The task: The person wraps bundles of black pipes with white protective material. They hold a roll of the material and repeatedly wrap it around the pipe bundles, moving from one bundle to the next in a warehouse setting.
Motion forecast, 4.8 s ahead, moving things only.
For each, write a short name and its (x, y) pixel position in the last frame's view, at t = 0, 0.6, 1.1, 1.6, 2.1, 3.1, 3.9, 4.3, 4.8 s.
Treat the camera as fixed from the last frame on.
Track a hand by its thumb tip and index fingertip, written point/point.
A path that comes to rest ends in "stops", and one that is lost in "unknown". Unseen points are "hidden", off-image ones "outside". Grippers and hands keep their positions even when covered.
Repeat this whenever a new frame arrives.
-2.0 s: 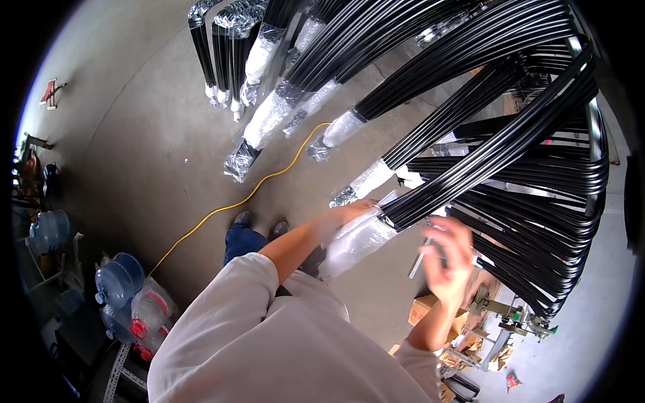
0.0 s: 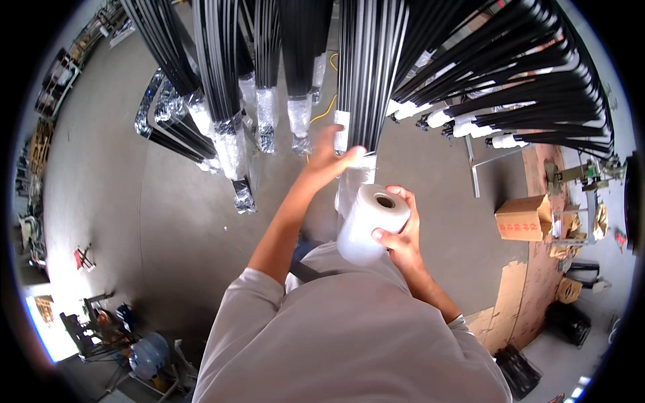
roll of stretch film: (373, 224) (325, 207) (293, 196) (300, 214) (308, 239) (407, 251) (299, 207) (312, 207) (308, 208)
bundle of bent black pipes: (371, 76) (366, 74) (355, 98) (355, 98) (355, 98) (348, 61) (340, 71) stops
left hand: (356, 149)/(348, 146) (362, 159)/(361, 155) (297, 213)/(282, 187) (299, 241)/(305, 200) (296, 268)/(301, 218) (343, 184)/(344, 170) (207, 383)/(204, 383) unknown
right hand: (376, 229)/(391, 188) (341, 171)/(336, 155) (315, 180)/(282, 169) (322, 177)/(290, 173) (337, 255)/(340, 233) (390, 256)/(419, 232) (315, 203)/(294, 189) (331, 200)/(305, 193) (334, 192)/(312, 190)

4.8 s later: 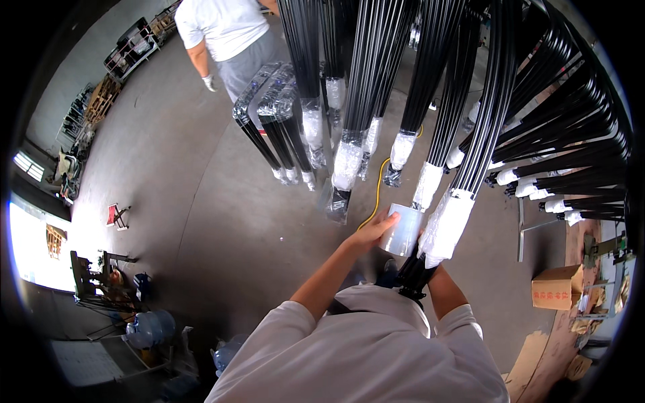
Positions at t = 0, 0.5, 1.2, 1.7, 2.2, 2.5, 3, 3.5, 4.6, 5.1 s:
roll of stretch film: (401, 231) (399, 226) (393, 251) (401, 260) (452, 272) (389, 230) (403, 243) (410, 288) (442, 315) (398, 296)
bundle of bent black pipes: (494, 106) (494, 106) (494, 106) (494, 106) (480, 131) (474, 129) (490, 100) (490, 100) (482, 96) (498, 108)
left hand: (402, 220)/(404, 210) (392, 222)/(404, 222) (384, 273)/(389, 232) (402, 227)/(405, 200) (433, 239)/(433, 216) (435, 245)/(427, 220) (407, 249)/(393, 233) (415, 304)/(410, 264) (447, 257)/(441, 242) (460, 277)/(455, 268)
right hand: (427, 221)/(403, 217) (422, 222)/(401, 222) (405, 279)/(419, 252) (388, 273)/(417, 249) (444, 270)/(462, 264) (412, 241)/(405, 231) (415, 245)/(402, 240) (427, 251)/(409, 255) (437, 329)/(454, 298) (442, 274)/(439, 266)

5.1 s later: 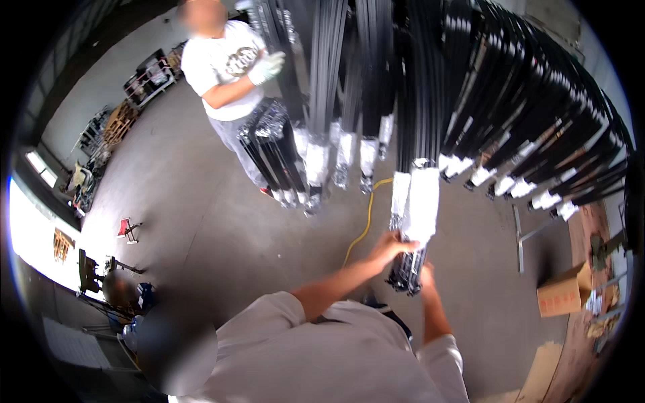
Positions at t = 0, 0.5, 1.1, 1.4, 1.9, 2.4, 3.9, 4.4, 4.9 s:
roll of stretch film: (361, 271) (331, 262) (331, 284) (346, 288) (369, 298) (434, 270) (344, 280) (363, 286) (381, 283)
bundle of bent black pipes: (426, 96) (397, 121) (404, 124) (403, 121) (403, 121) (407, 126) (381, 110) stops
left hand: (415, 245)/(413, 241) (327, 265)/(317, 247) (332, 303)/(336, 271) (344, 314)/(342, 273) (373, 251)/(373, 232) (389, 256)/(390, 246) (350, 293)/(343, 268) (365, 303)/(361, 276) (378, 298)/(376, 277)
right hand: (412, 262)/(410, 256) (339, 260)/(334, 252) (370, 243)/(357, 238) (390, 272)/(388, 267) (353, 315)/(386, 285) (429, 271)/(439, 257) (366, 255)/(337, 262) (379, 240)/(369, 241) (375, 298)/(390, 260)

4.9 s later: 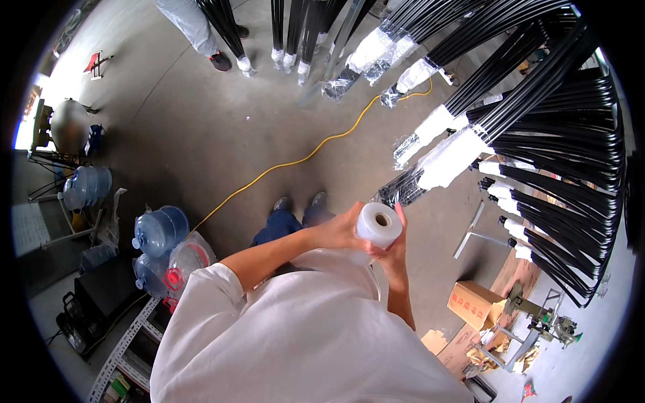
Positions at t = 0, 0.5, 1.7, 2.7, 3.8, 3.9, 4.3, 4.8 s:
roll of stretch film: (378, 228) (431, 241) hidden (373, 263) (309, 156) (314, 152) (370, 152) hidden
bundle of bent black pipes: (524, 89) (524, 84) (536, 151) (538, 118) (510, 101) (517, 104) (548, 96) (521, 71)
left hand: (373, 248)/(372, 214) (416, 179)/(408, 175) (396, 214)/(400, 182) (384, 187)/(389, 166) (312, 170)/(300, 148) (319, 160)/(307, 138) (369, 166)/(372, 149) (370, 157)/(387, 136)
right hand: (368, 245)/(395, 205) (433, 243)/(452, 212) (392, 228)/(375, 206) (365, 286)/(396, 241) (388, 153)/(367, 151) (386, 157)/(367, 157) (401, 173)/(375, 159) (388, 161)/(401, 159)

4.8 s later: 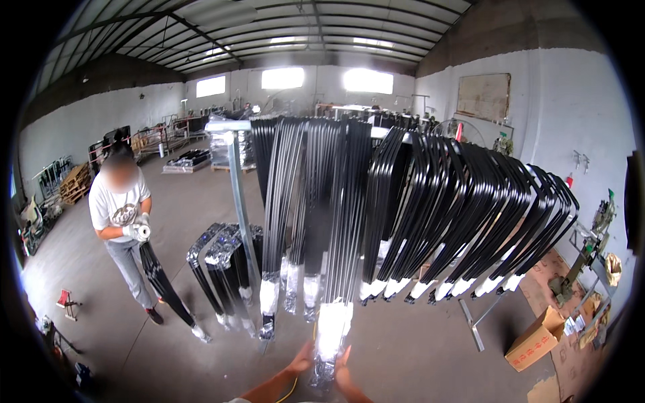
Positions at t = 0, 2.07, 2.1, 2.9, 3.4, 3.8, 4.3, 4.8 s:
roll of stretch film: hidden (367, 386) (366, 386) (362, 398) (414, 398) (360, 391) (345, 383) outside
bundle of bent black pipes: (346, 232) (345, 248) (344, 249) (349, 246) (349, 244) (349, 245) (339, 237) (339, 232)
left hand: (317, 361)/(318, 341) (327, 372)/(335, 363) (327, 372)/(335, 364) (329, 373)/(341, 364) (320, 359)/(347, 366) (320, 351)/(344, 361) (303, 348)/(304, 348) (281, 383)/(286, 385)
right hand: (334, 355)/(344, 347) (393, 377)/(351, 369) (392, 377)/(350, 370) (394, 387)/(351, 384) (426, 381)/(407, 379) (381, 382)/(354, 374) (367, 377)/(341, 368) (392, 399)/(371, 389)

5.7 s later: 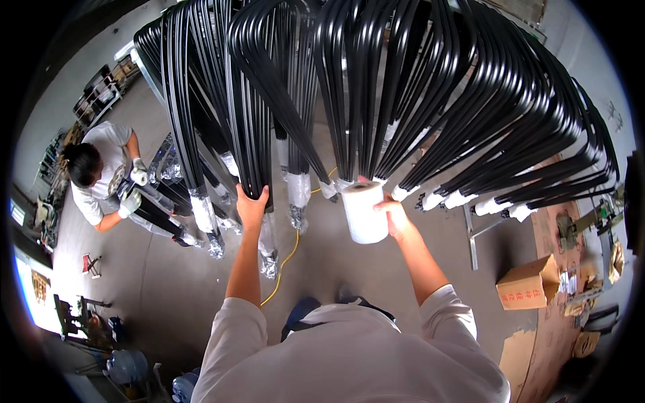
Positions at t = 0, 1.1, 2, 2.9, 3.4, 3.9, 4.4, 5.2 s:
roll of stretch film: (365, 213) (339, 185) (349, 143) (354, 224) (364, 241) (369, 257) (357, 248) (322, 236)
bundle of bent black pipes: (279, 101) (300, 81) (322, 128) (336, 144) (347, 153) (353, 146) (352, 146) (316, 108)
left hand: (267, 186)/(244, 182) (297, 137)/(300, 128) (312, 75)/(319, 88) (324, 230)/(323, 219) (328, 244)/(336, 228) (332, 236)/(336, 223) (334, 244)/(330, 216) (295, 218)/(293, 222)
right hand: (375, 209)/(361, 180) (328, 177)/(347, 161) (357, 124)/(345, 128) (364, 210)/(347, 210) (382, 225)/(346, 223) (392, 243)/(357, 232) (371, 240)/(347, 231) (329, 235)/(324, 225)

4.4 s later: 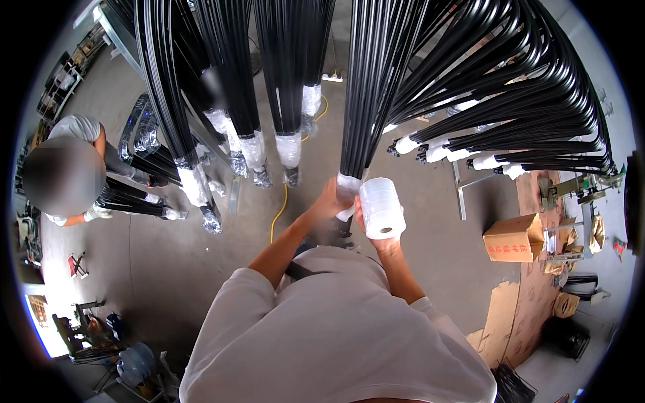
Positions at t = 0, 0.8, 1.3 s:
roll of stretch film: (381, 209) (346, 198) (385, 182)
bundle of bent black pipes: (370, 96) (350, 51) (360, 57)
left hand: (352, 204)/(344, 173) (319, 181)/(316, 185) (343, 185)/(349, 185)
right hand: (396, 199)/(368, 190) (356, 198)/(346, 185) (364, 206)/(365, 193)

